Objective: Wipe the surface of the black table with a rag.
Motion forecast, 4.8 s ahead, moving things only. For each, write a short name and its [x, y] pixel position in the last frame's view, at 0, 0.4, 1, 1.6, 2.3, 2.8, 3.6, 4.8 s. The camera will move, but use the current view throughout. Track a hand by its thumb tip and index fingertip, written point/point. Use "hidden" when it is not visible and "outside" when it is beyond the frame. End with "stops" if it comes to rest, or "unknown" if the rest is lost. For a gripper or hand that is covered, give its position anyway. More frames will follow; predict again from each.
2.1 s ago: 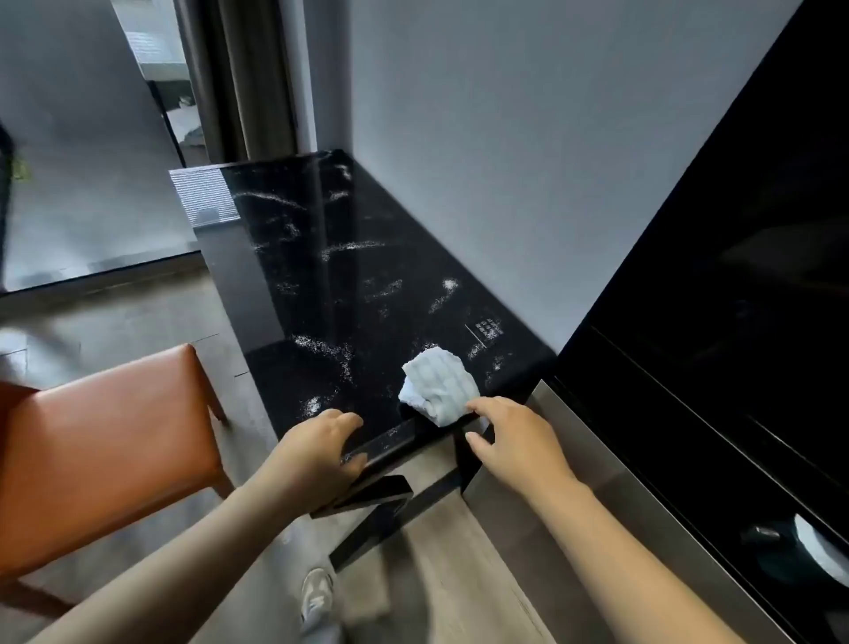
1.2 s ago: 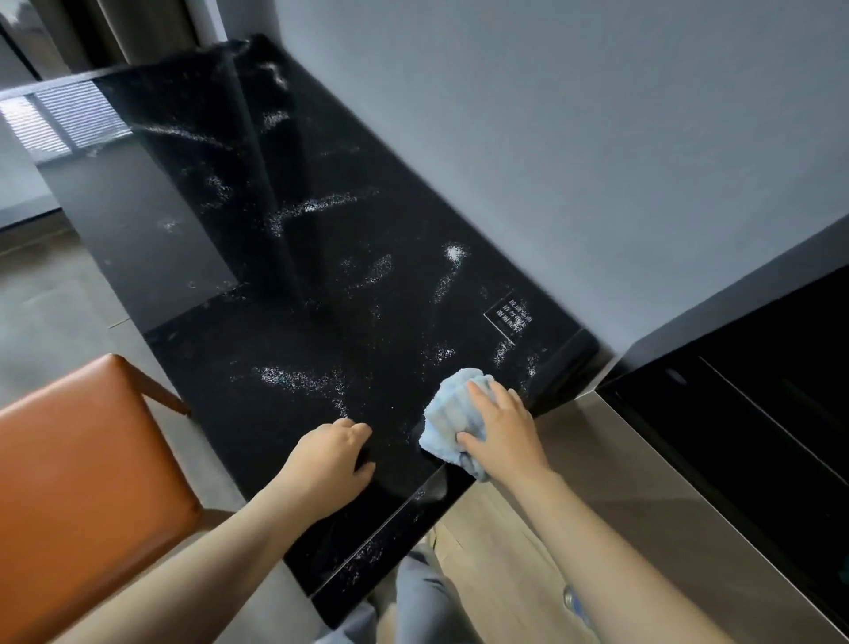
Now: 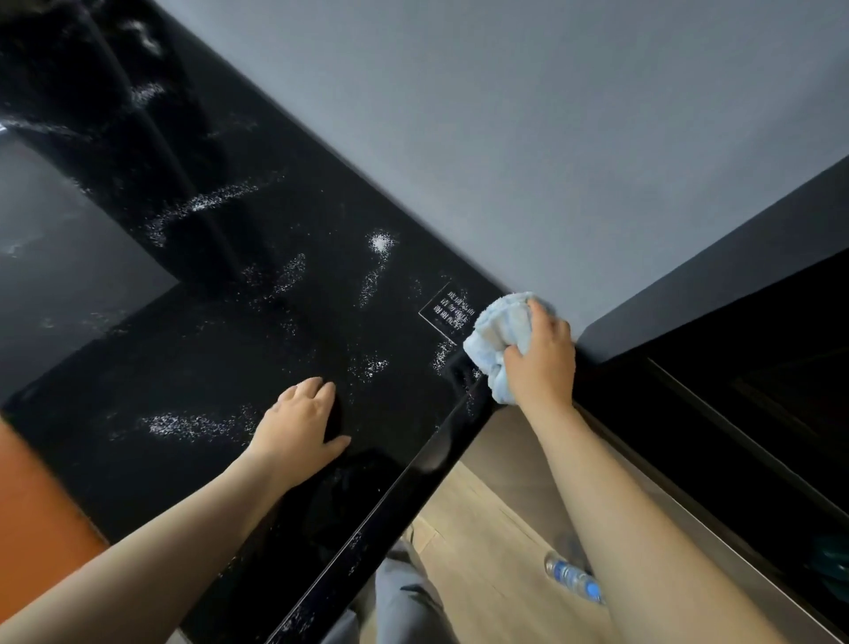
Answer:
light blue rag: [507, 344] [523, 334] [515, 338] [493, 364] [467, 398] [439, 435] [423, 459] [297, 612]
left hand: [353, 434]/[334, 381] [364, 443]/[338, 364] [355, 460]/[338, 368] [355, 463]/[337, 370] [354, 459]/[336, 371] [319, 528]/[319, 443] [301, 573]/[301, 468] outside/[183, 540]
right hand: [517, 349]/[532, 301] [528, 336]/[542, 300] [518, 341]/[531, 303] [497, 369]/[507, 331] [472, 402]/[481, 359] [445, 436]/[454, 391] [417, 458]/[435, 414] [305, 600]/[330, 542]

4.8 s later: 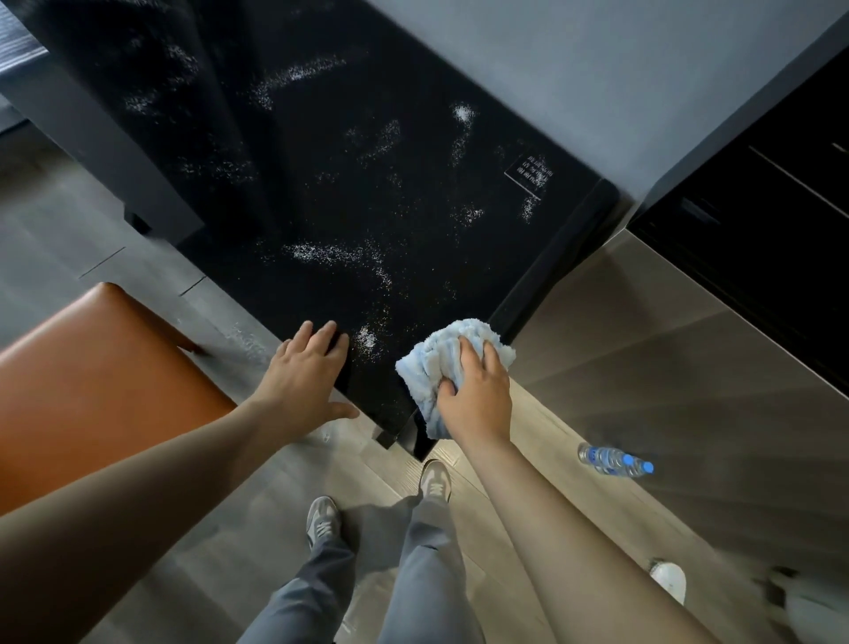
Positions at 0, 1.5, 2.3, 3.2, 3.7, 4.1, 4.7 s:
light blue rag: [451, 373] [495, 379] [581, 177] [574, 177] [559, 197] [545, 216] [514, 253]
left hand: [365, 408]/[348, 326] [365, 364]/[353, 323] [473, 241]/[455, 194] [459, 260]/[440, 200] [461, 259]/[442, 200] [459, 251]/[442, 194] [409, 297]/[396, 244]
right hand: [449, 375]/[464, 333] [508, 372]/[515, 331] [595, 171]/[583, 147] [560, 150]/[572, 155] [547, 176]/[558, 174] [529, 197]/[540, 195] [495, 237]/[508, 233]

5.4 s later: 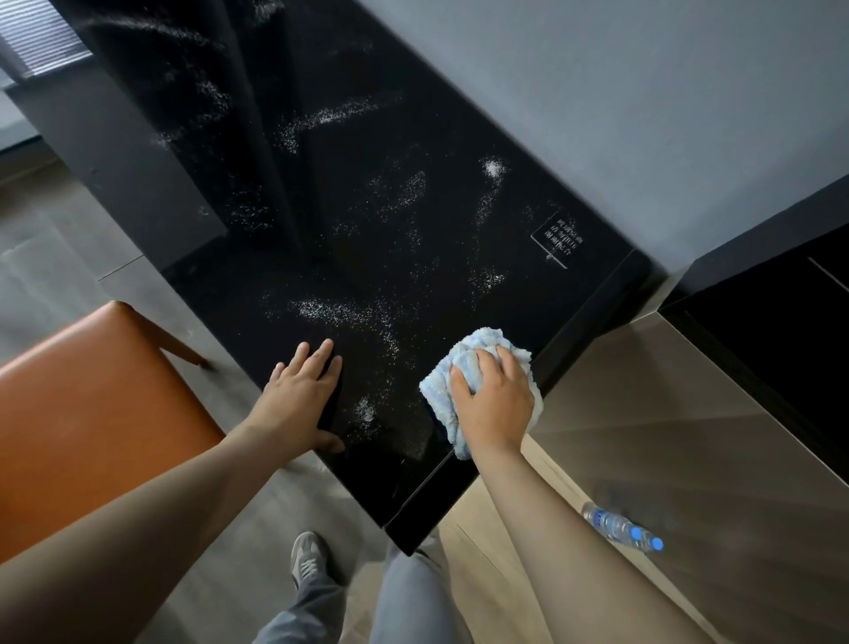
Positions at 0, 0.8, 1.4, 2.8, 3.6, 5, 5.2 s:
light blue rag: [478, 390] [387, 487] [355, 541] [594, 223] [556, 214] [515, 273] [507, 282]
left hand: [348, 443]/[340, 347] [319, 444]/[333, 356] [315, 442]/[333, 358] [452, 315]/[435, 249] [449, 320]/[435, 250] [444, 313]/[427, 249] [417, 326]/[407, 263]
right hand: [457, 369]/[474, 361] [372, 465]/[393, 445] [354, 511]/[375, 479] [601, 196]/[625, 177] [553, 189]/[561, 175] [499, 258]/[512, 241] [489, 268]/[503, 251]

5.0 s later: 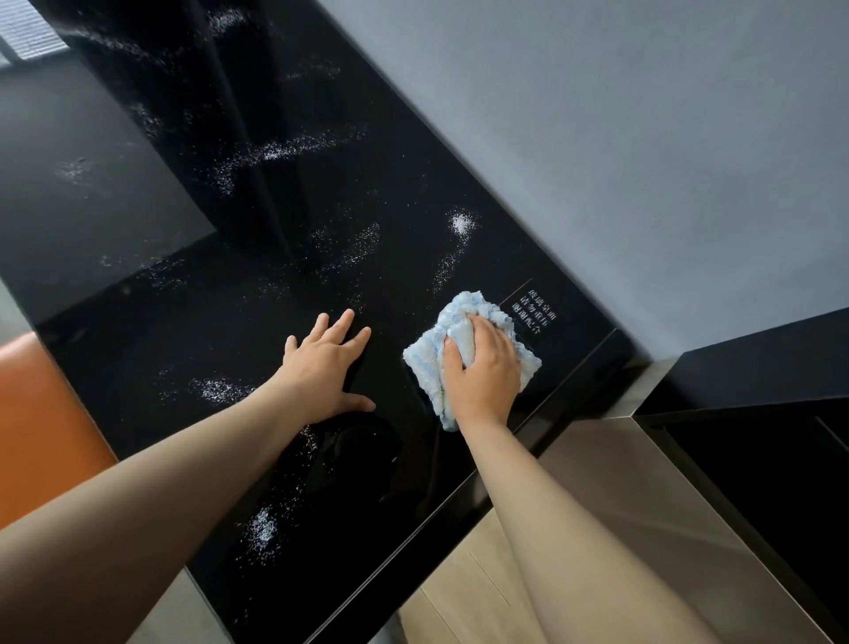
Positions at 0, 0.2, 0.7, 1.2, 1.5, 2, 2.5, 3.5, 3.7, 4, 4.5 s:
light blue rag: [468, 357] [457, 369] [417, 410] [360, 467] [325, 507] [272, 563] [204, 628] [308, 548] [390, 466] [482, 353] [549, 299]
left hand: [376, 404]/[367, 321] [339, 422]/[339, 340] [240, 508]/[230, 405] [226, 510]/[224, 408] [213, 517]/[221, 412] [162, 540]/[167, 452] [148, 529]/[170, 451] [182, 493]/[185, 442] [238, 450]/[239, 399] [317, 389]/[309, 332] [357, 371]/[334, 294]
right hand: [450, 340]/[469, 319] [437, 352]/[457, 330] [397, 391]/[417, 367] [334, 450]/[365, 413] [299, 488]/[331, 450] [243, 543]/[281, 495] [170, 614]/[217, 556] [344, 512]/[345, 493] [427, 428]/[421, 418] [517, 319]/[515, 307] [568, 270]/[570, 276]

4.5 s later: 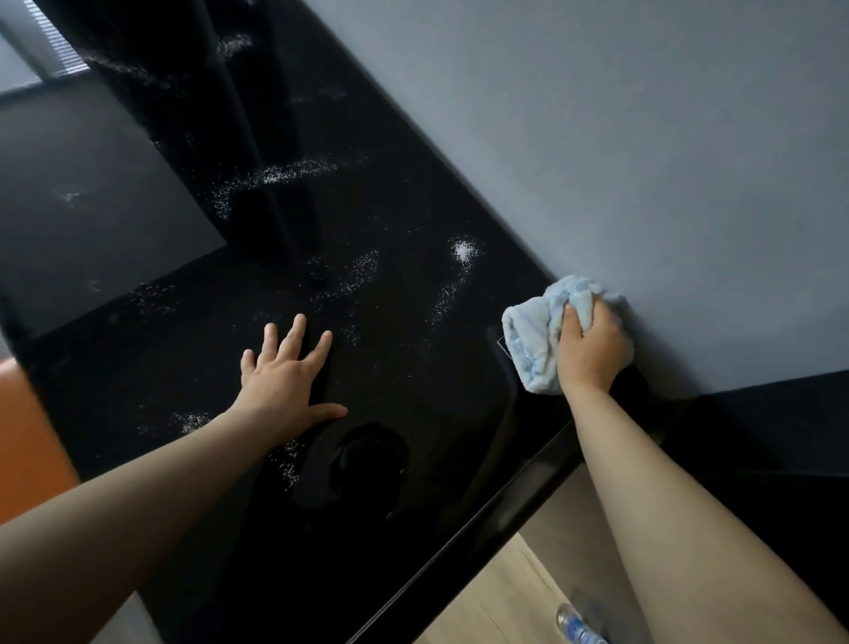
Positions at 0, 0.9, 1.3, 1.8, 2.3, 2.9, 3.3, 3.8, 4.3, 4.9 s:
light blue rag: [556, 333] [512, 309] [471, 344] [434, 383] [398, 416] [347, 460] [301, 509] [263, 541] [275, 534] [156, 624]
left hand: [349, 407]/[327, 324] [349, 407]/[328, 323] [350, 406]/[330, 324] [307, 405]/[318, 335] [201, 509]/[253, 370] [188, 509]/[247, 375] [189, 511]/[248, 378] [191, 507]/[240, 381] [147, 523]/[165, 409] [117, 519]/[164, 413]
right hand: [576, 304]/[578, 310] [501, 283]/[506, 281] [460, 316]/[468, 304] [420, 356]/[437, 340] [380, 386]/[401, 371] [329, 433]/[357, 410] [283, 478]/[317, 451] [228, 509]/[286, 464] [214, 519]/[298, 451] [109, 610]/[188, 538]

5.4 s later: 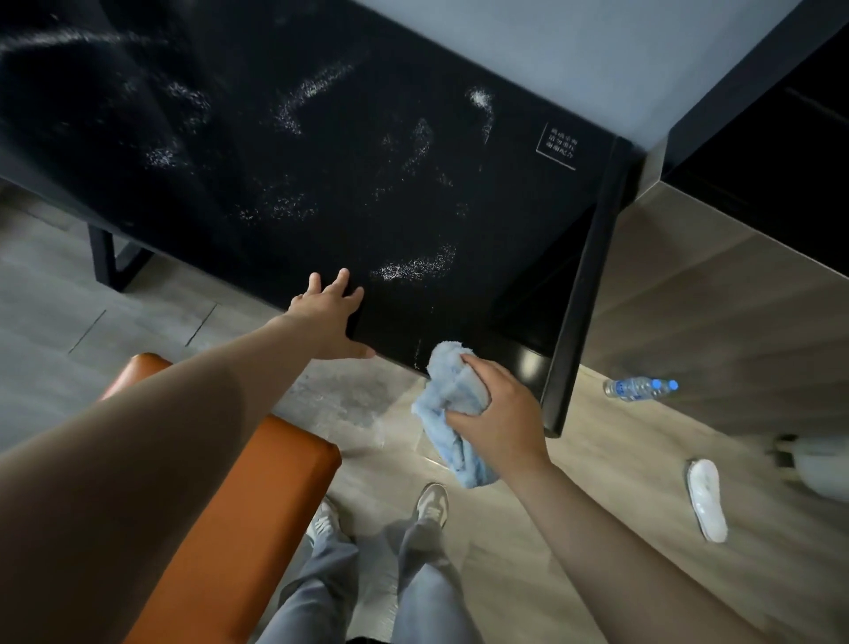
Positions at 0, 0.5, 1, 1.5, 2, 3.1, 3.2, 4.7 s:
light blue rag: [456, 412] [475, 315] [518, 146] [517, 81] [502, 80] [485, 126] [484, 130] [463, 188]
left hand: [377, 350]/[362, 283] [354, 303]/[339, 245] [383, 217]/[363, 171] [404, 199]/[377, 138] [402, 207]/[376, 139] [402, 206]/[375, 139] [402, 206]/[376, 139] [376, 286]/[354, 206]
right hand: [447, 408]/[458, 358] [468, 300]/[488, 249] [511, 129]/[530, 95] [511, 64]/[523, 46] [486, 67]/[497, 56] [470, 116]/[480, 94] [468, 120]/[478, 98] [443, 183]/[456, 151]

